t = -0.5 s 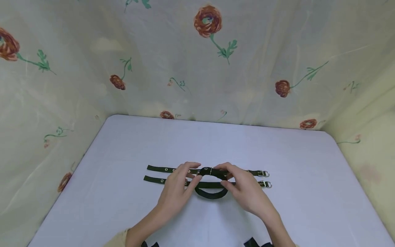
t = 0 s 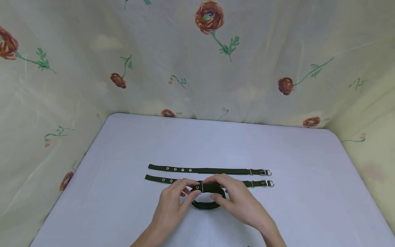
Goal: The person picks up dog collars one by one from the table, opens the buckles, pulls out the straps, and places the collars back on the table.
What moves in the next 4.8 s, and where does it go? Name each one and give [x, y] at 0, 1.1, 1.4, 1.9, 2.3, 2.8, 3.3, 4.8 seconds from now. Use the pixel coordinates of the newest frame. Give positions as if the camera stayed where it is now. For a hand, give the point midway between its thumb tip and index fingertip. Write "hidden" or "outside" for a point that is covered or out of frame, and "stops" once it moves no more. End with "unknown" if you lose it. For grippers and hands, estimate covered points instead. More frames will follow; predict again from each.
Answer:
dark green dog collar: [207, 195] [209, 192] [209, 194] [210, 192] [210, 192] [208, 191] [202, 193] [199, 201]
left hand: [207, 184] [206, 177] [209, 179] [206, 177] [202, 175] [205, 176] stops
right hand: [213, 185] [212, 177] [209, 179] [211, 177] [212, 176] [213, 177] [209, 176] [207, 184]

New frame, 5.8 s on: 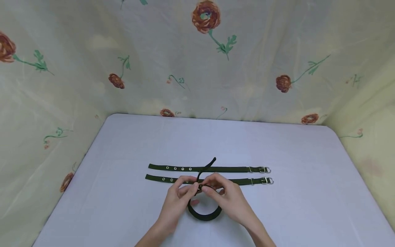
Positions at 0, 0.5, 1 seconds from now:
right hand: [209, 181] [214, 175] [216, 173]

